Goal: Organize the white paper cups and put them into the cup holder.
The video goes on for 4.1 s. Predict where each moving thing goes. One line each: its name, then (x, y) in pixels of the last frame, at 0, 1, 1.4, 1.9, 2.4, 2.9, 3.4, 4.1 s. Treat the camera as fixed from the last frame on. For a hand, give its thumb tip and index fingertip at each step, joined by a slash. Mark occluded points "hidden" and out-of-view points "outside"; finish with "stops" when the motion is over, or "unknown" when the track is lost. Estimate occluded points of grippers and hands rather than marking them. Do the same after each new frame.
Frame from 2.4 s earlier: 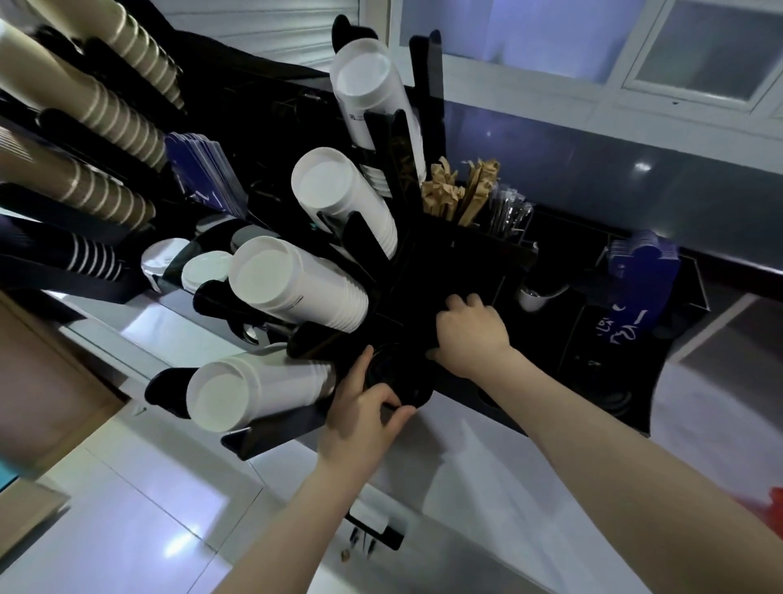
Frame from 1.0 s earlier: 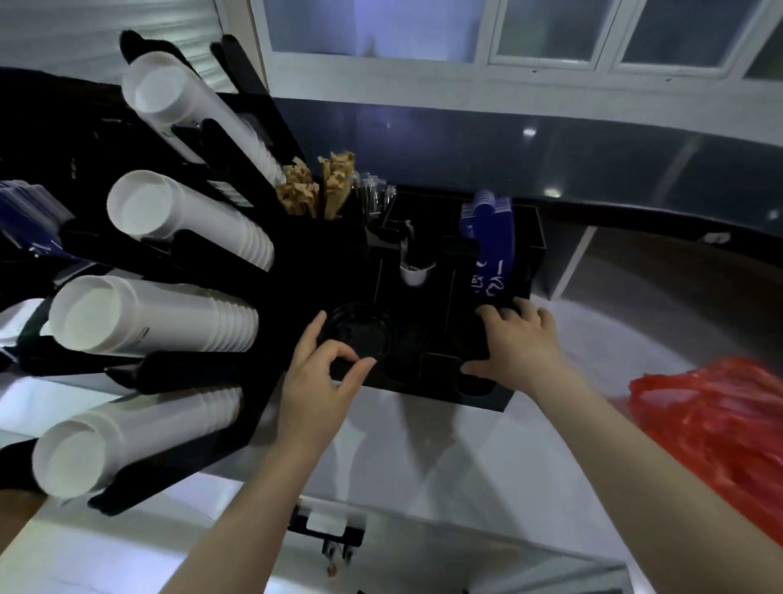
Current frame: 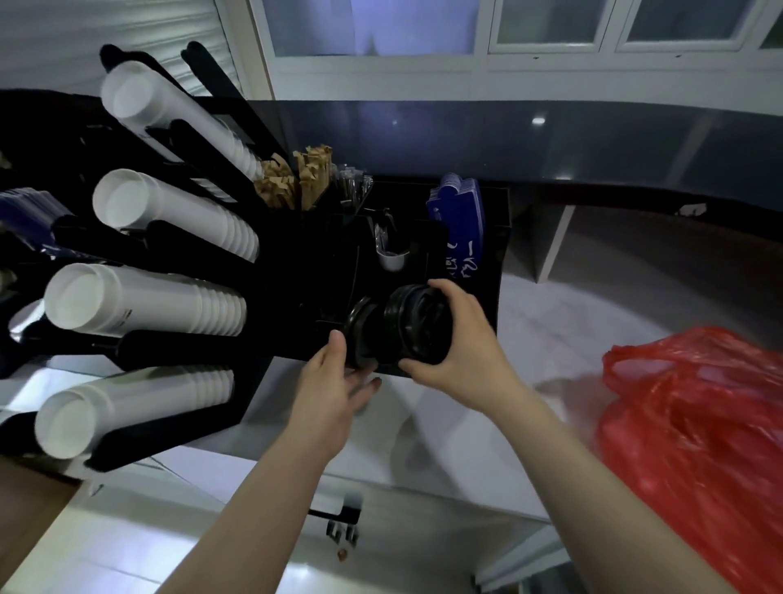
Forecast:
stack of black cup lids: (406, 326) outside outside (109, 313) (156, 335) (148, 345) hidden hidden
left hand: (337, 332)/(362, 333) outside outside (50, 344)/(68, 308) (94, 364)/(100, 305) (95, 366)/(103, 305) (28, 374)/(28, 314) outside
right hand: (403, 363)/(427, 281) outside outside (106, 339)/(119, 286) (151, 355)/(163, 305) (143, 378)/(145, 324) (78, 354)/(88, 309) outside

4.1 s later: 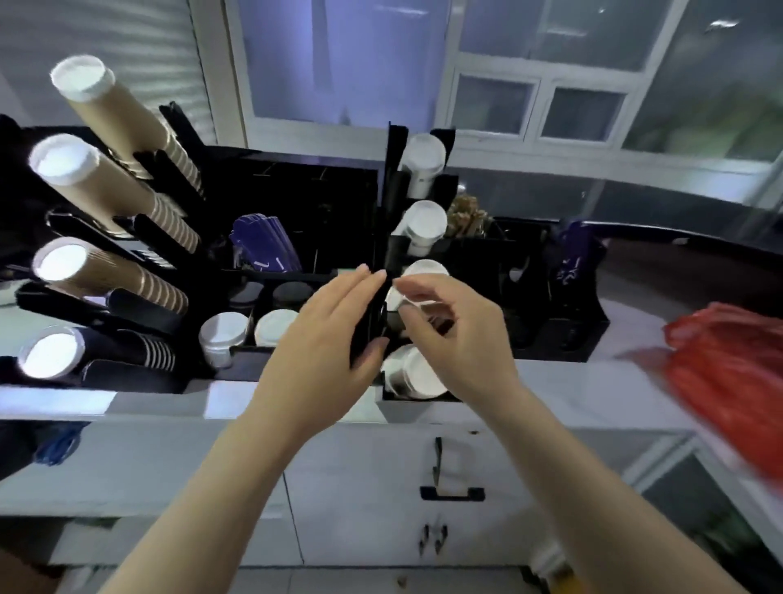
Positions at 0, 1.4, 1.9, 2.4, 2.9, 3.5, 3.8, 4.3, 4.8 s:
stack of black cup lids: hidden (578, 315) (584, 292) (613, 310) (458, 452) (287, 376) (291, 346) (332, 325) (337, 340)
left hand: (381, 337)/(382, 269) (531, 347)/(515, 301) (532, 347)/(512, 302) (623, 308)/(604, 284) (458, 447)/(435, 399) (258, 403)/(269, 367) (227, 368)/(254, 333) (271, 376)/(286, 325) (271, 382)/(284, 324)
right hand: (406, 305)/(395, 279) (564, 334)/(563, 303) (580, 316)/(581, 272) (586, 348)/(595, 287) (430, 502)/(444, 384) (272, 409)/(290, 339) (284, 372)/(299, 317) (330, 351)/(335, 300) (335, 362)/(335, 317)

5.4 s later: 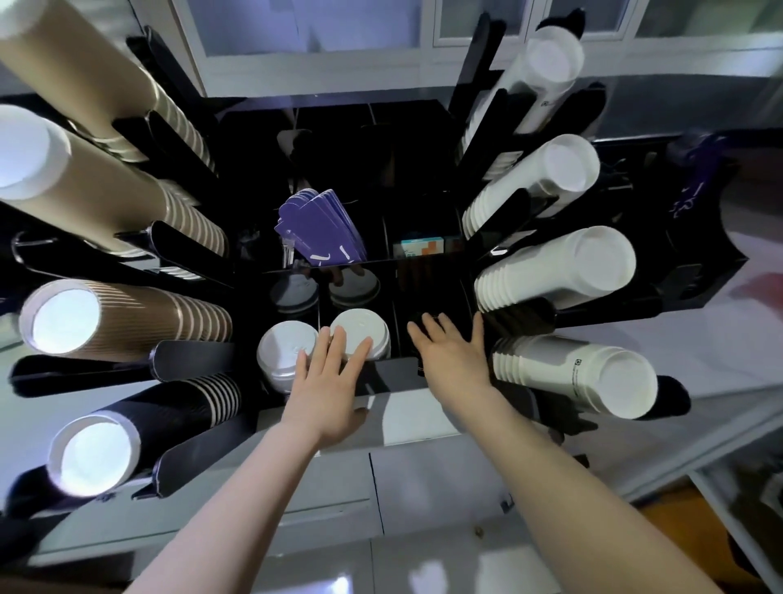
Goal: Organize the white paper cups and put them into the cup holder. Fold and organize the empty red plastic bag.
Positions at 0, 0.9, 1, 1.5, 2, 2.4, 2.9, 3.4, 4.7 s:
red plastic bag: (771, 298) (771, 298) (771, 298) (771, 298) (771, 298) (771, 298) (771, 298) outside outside
left hand: (368, 401)/(364, 332) (390, 461)/(390, 378) (402, 490)/(404, 403) (652, 582)/(698, 477) outside outside outside outside outside
right hand: (433, 359)/(413, 313) (440, 445)/(427, 386) (448, 475)/(435, 411) (687, 573)/(666, 484) outside outside outside outside outside

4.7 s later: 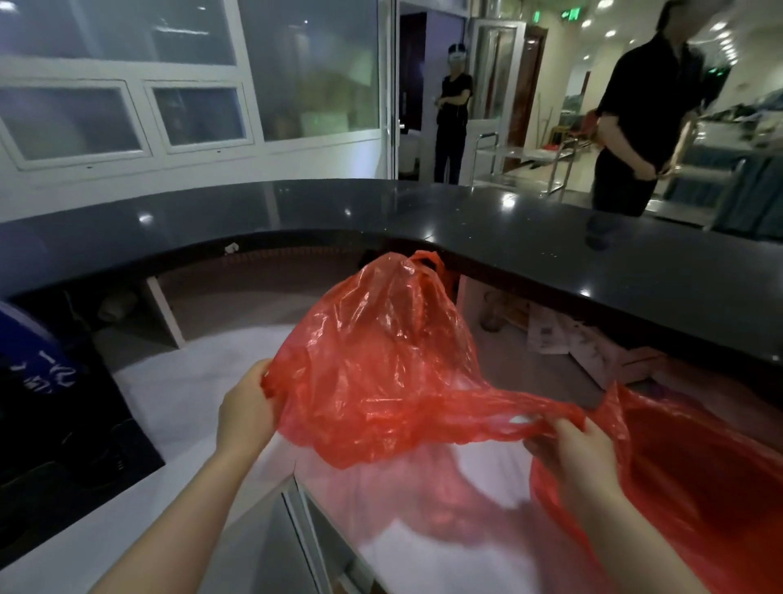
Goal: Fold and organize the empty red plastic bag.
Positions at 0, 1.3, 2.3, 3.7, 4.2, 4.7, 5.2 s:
red plastic bag: (379, 367) (354, 419) (377, 399) (365, 417) (372, 427) (379, 426) (384, 431)
left hand: (282, 374)/(288, 371) (262, 457)/(261, 411) (330, 312)/(326, 318) (317, 305)/(311, 299) (342, 356)/(345, 328) (342, 353)/(348, 334) (309, 397)/(315, 371)
right hand: (541, 419)/(536, 412) (402, 491)/(412, 453) (428, 318)/(446, 296) (540, 376)/(583, 375) (438, 378)/(462, 359) (425, 382)/(451, 351) (416, 411)/(440, 379)

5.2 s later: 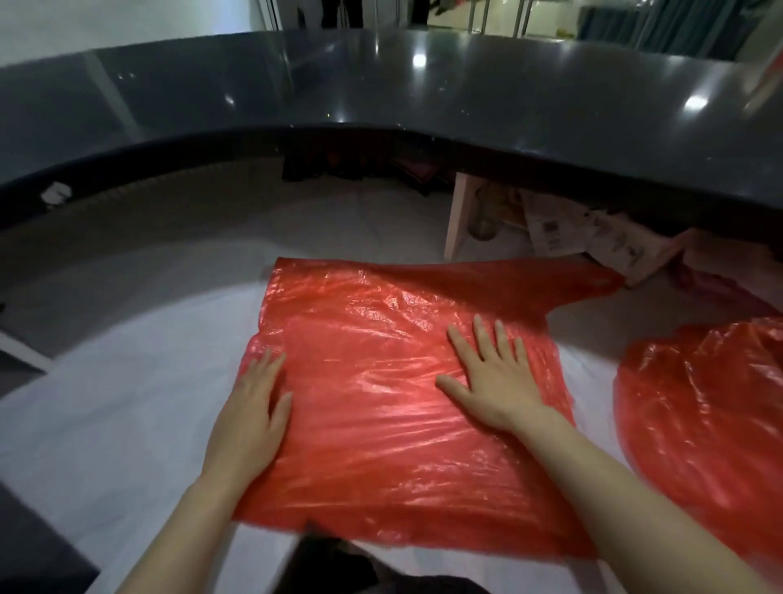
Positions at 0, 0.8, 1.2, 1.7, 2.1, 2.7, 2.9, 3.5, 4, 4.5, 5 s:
red plastic bag: (398, 404) (386, 442) (394, 467) (364, 509) (367, 466) (370, 426) (372, 399) (369, 379) (371, 391) (375, 388) (381, 383)
left hand: (287, 393)/(283, 355) (269, 535)/(242, 452) outside/(263, 517) (144, 511)/(149, 528) (116, 486)/(139, 480) (148, 440)/(197, 456) (205, 405)/(218, 415) (199, 403)/(194, 398) (235, 425)/(183, 375) (328, 405)/(296, 354) (328, 398)/(298, 347)
right hand: (439, 375)/(452, 323) outside/(447, 483) outside/(485, 593) (591, 538)/(595, 513) (514, 548)/(579, 469) (521, 393)/(534, 399) (515, 360)/(512, 361) (517, 344)/(512, 356) (495, 355)/(529, 324) (380, 364)/(379, 315) (462, 304)/(484, 279)

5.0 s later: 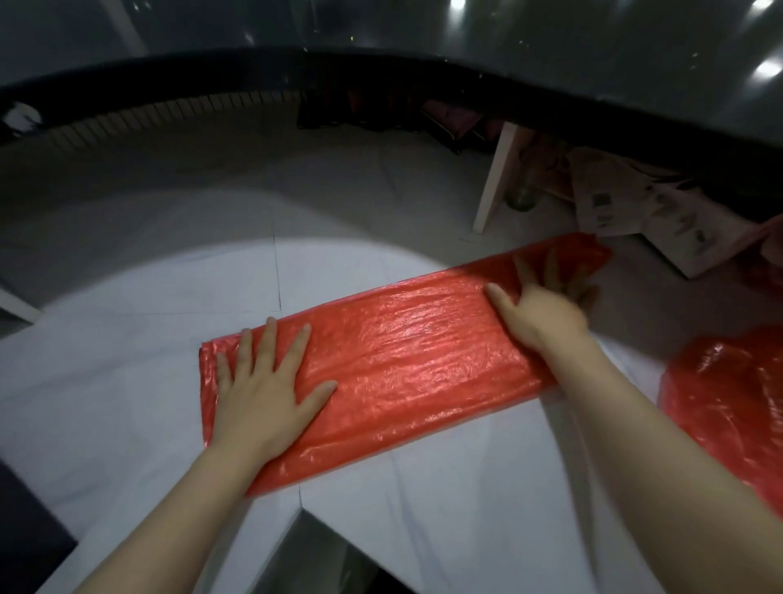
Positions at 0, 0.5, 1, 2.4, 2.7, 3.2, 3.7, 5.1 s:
red plastic bag: (391, 365) (340, 404) (259, 427) (398, 455) (396, 439) (391, 435) (389, 428) (402, 432)
left hand: (331, 379)/(301, 319) (271, 421)/(243, 360) (142, 462)/(174, 452) outside/(373, 592) outside (350, 584)/(349, 572) outside/(433, 507) (463, 568)/(425, 486)
right hand: (490, 284)/(517, 257) (382, 443)/(399, 396) (347, 533)/(359, 465) (526, 585)/(512, 530) (524, 553)/(510, 532) (499, 464)/(488, 440) (469, 554)/(439, 470) (474, 560)/(450, 475)

